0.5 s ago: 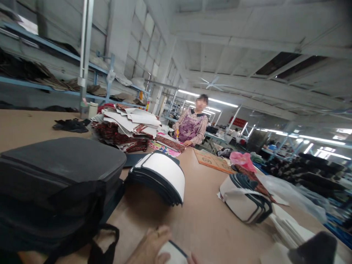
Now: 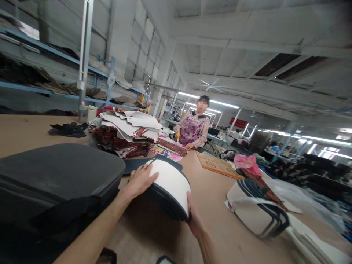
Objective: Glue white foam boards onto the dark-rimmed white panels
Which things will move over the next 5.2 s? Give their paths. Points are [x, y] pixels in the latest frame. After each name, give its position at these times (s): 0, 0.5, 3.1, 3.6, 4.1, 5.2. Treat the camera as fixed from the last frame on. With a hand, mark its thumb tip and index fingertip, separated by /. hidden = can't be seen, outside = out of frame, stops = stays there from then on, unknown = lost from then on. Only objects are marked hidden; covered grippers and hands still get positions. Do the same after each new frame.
stack of dark-rimmed white panels: [165, 187] [160, 188] [156, 178] stops
stack of white foam boards: [313, 243] [313, 243] outside outside hidden [241, 262]
right hand: [190, 189]/[186, 190] [159, 172]/[159, 165] outside unknown

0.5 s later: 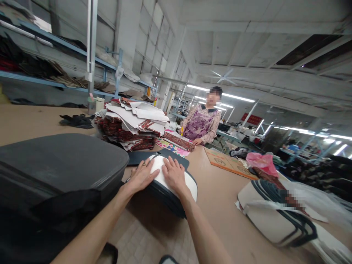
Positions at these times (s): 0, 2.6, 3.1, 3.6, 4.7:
stack of dark-rimmed white panels: [165, 183] [162, 172] stops
stack of white foam boards: [333, 249] outside outside hidden outside
right hand: [164, 167]/[164, 160] outside unknown

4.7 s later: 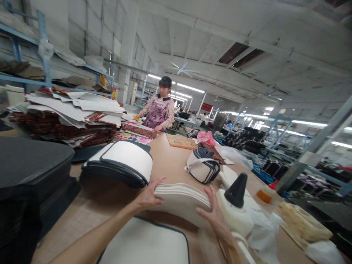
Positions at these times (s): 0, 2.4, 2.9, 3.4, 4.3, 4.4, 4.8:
stack of white foam boards: [180, 200] [171, 205] stops
yellow-handled glue brush: [247, 255] outside [265, 260] [257, 244] [206, 191] [201, 189] [197, 198]
right hand: [197, 209]/[208, 189] outside unknown

